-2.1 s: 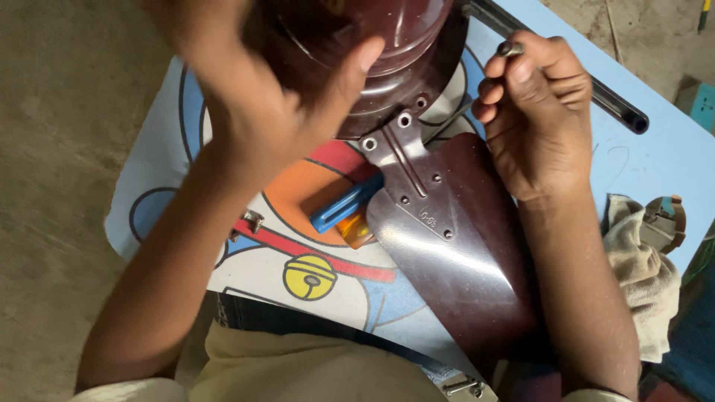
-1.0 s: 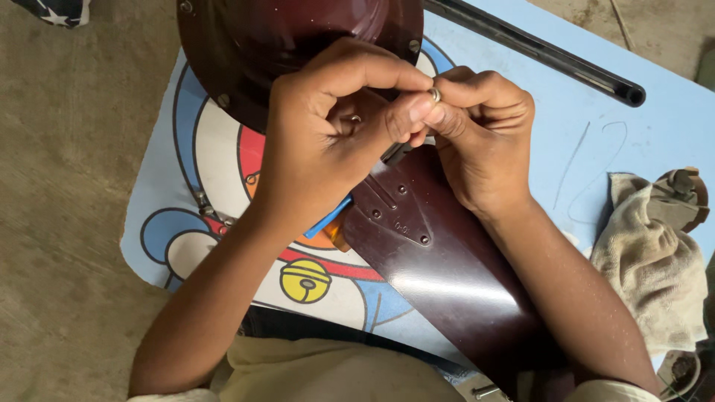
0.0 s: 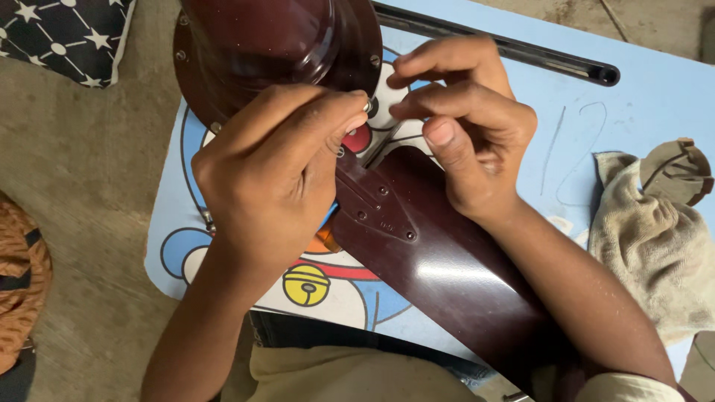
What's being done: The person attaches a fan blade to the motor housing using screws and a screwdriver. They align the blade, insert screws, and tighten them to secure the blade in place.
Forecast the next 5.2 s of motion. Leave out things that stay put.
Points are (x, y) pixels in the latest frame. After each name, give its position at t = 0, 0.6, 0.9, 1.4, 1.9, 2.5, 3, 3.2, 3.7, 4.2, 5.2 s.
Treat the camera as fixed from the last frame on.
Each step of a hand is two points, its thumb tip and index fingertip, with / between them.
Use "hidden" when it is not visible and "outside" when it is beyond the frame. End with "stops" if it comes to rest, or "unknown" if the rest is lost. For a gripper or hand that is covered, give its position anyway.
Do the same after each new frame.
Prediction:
maroon fan blade: (452, 270) (452, 270) (452, 270) (452, 270) (453, 280) (463, 269) (471, 269) (469, 267) (466, 260) (474, 261) (480, 283)
small metal screw: (366, 106) (367, 115) (368, 133) (352, 164) hidden hidden hidden hidden hidden hidden hidden
left hand: (337, 107)/(352, 89) (338, 115)/(348, 101) (325, 155)/(316, 139) (329, 195)/(315, 179) (320, 194)/(316, 178) (317, 171)/(316, 155) (324, 166)/(320, 151) (315, 159)/(308, 140) (308, 147)/(300, 135) (310, 148)/(301, 139) (317, 148)/(303, 140)
right hand: (424, 125)/(391, 99) (385, 126)/(365, 99) (376, 139)/(370, 125) (361, 167)/(356, 153) (358, 176)/(333, 162) (365, 166)/(314, 146) (368, 154)/(319, 137) (369, 150)/(321, 134) (357, 140)/(316, 130) (364, 149)/(322, 130) (329, 176)/(322, 122)

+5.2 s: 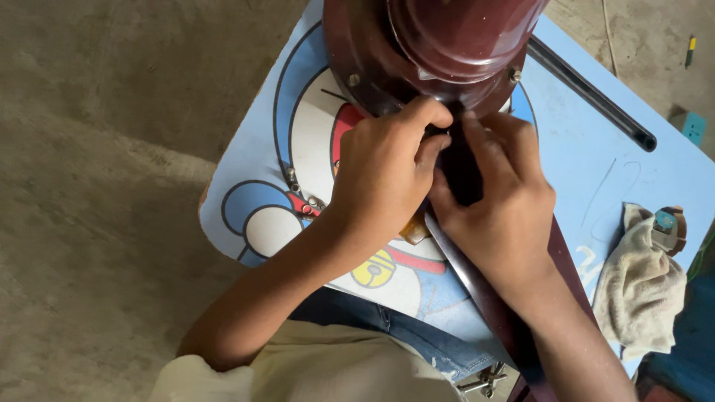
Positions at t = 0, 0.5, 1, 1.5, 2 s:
maroon ceiling fan motor housing: (441, 39) (462, 29) (481, 20) (498, 11) (503, 20)
maroon fan blade: (512, 299) (510, 259) (531, 259) (541, 246) (540, 246)
right hand: (437, 167)/(467, 112) (471, 160)/(506, 110) (490, 152)/(501, 110) (516, 145)/(528, 102) (507, 150)/(523, 109)

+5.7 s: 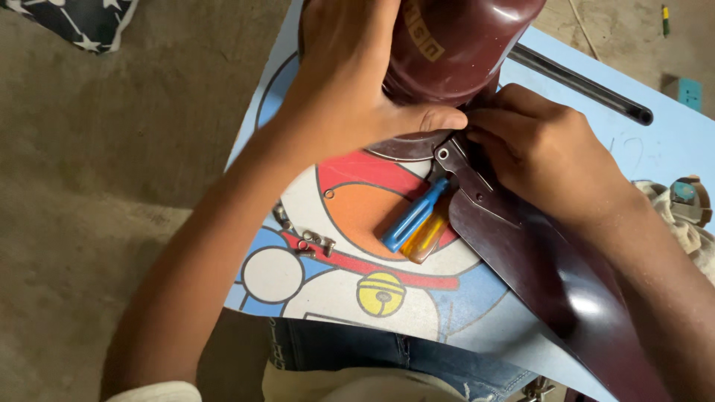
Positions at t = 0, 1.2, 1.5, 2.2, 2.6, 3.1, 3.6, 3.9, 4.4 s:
maroon fan blade: (553, 279) (559, 298) (563, 299) (610, 296) (552, 269) (531, 288) (539, 289) (554, 287) (613, 274)
blue-handled screwdriver: (420, 211) (367, 286) (361, 336) (699, 146) (598, 156) (497, 171) (479, 172) (512, 178) (573, 218)
right hand: (482, 145)/(468, 120) (486, 161)/(478, 136) (487, 167)/(482, 133) (618, 142)/(649, 117) (580, 158)/(587, 143) (480, 187)/(487, 165) (468, 187)/(477, 163) (485, 194)/(494, 176) (515, 222)/(534, 186)

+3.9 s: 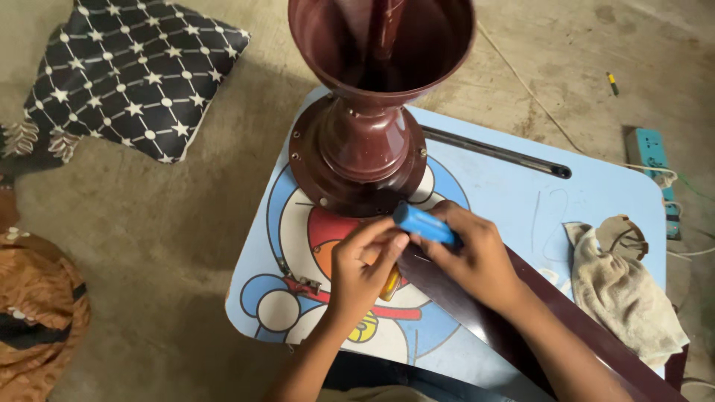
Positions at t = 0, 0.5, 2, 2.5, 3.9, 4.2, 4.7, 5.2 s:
maroon fan blade: (497, 313) (535, 293) (516, 283) (516, 285) (496, 308) (474, 310) (466, 307) (465, 304)
blue-handled screwdriver: (430, 227) (434, 247) (428, 273) (441, 284) (480, 211) stops
small metal screw: hidden hidden hidden (410, 250) (402, 238) (417, 219) (415, 226) (412, 234)
left hand: (399, 239)/(401, 224) (403, 243)/(408, 237) (401, 259)/(404, 242) (410, 256)/(404, 250) (390, 244)/(393, 239) (381, 249)/(370, 239) (397, 253)/(396, 263) (400, 254)/(398, 253)
right hand: (422, 241)/(426, 227) (427, 259)/(430, 230) (421, 260)/(431, 250) (421, 275)/(420, 257) (414, 253)/(411, 223) (422, 228)/(417, 212) (420, 228)/(407, 211) (410, 241)/(399, 227)

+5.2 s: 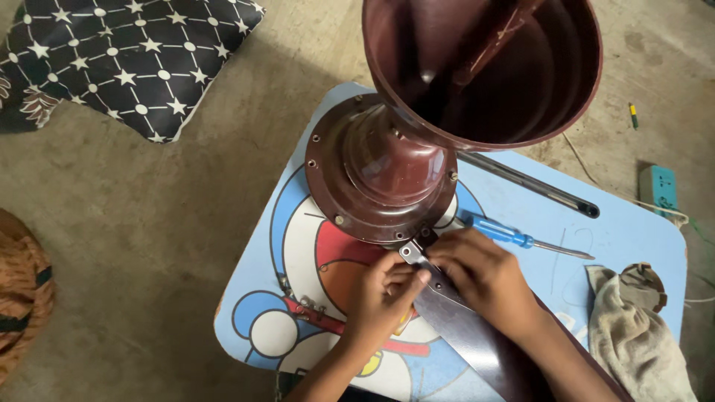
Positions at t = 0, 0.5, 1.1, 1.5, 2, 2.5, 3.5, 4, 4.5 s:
maroon fan blade: (497, 346) (500, 348) (500, 348) (500, 348) (492, 351) (494, 338) (459, 365) (456, 365) (466, 360)
small metal screw: (441, 256) (436, 262) (430, 278) (452, 265) (446, 239) (537, 293) (503, 337) (499, 336) (507, 333)
left hand: (423, 275)/(418, 271) (414, 284)/(410, 266) (425, 293)/(423, 265) (412, 284)/(406, 263) (409, 280)/(417, 283) (401, 278)/(409, 277) (417, 290)/(412, 275) (412, 269)/(406, 269) (417, 260)/(412, 279)
right hand: (440, 266)/(432, 249) (454, 266)/(441, 252) (445, 286)/(441, 261) (465, 268)/(455, 253) (451, 248)/(446, 233) (542, 300)/(540, 289) (510, 342)/(509, 331) (507, 342)/(504, 331) (512, 340)/(508, 325)

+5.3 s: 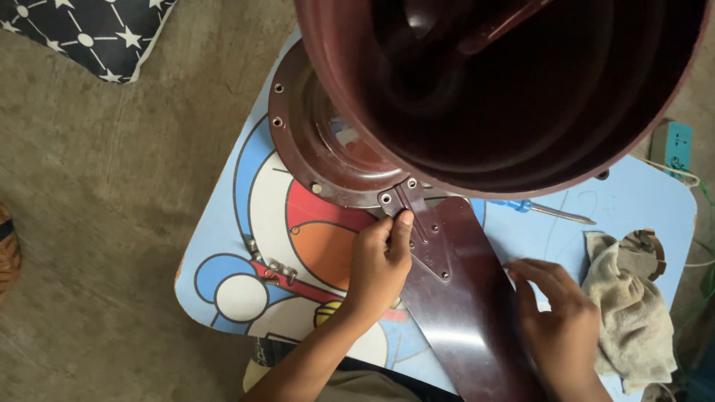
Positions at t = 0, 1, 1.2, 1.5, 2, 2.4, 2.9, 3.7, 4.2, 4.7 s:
maroon ceiling fan motor housing: (355, 128) (355, 128) (355, 128) (355, 128) (355, 128) (355, 128) (355, 128) (403, 113) (410, 118) (410, 125)
maroon fan blade: (460, 313) (448, 320) (449, 321) (444, 320) (438, 321) (434, 321) (432, 321) (429, 324) stops
left hand: (411, 215)/(406, 247) (406, 216)/(399, 252) (409, 218)/(399, 254) (407, 217)/(399, 251) (406, 215)/(402, 247) (404, 214)/(403, 241) (401, 215)/(386, 240) (401, 158)/(377, 98) (393, 128)/(326, 60) (404, 134)/(323, 52)
right hand: (519, 275)/(515, 260) (469, 254)/(469, 241) (467, 253)/(468, 242) (466, 253)/(468, 242) (464, 255)/(465, 241) (460, 255)/(463, 243) (460, 257)/(461, 244) (462, 261)/(464, 247) stops

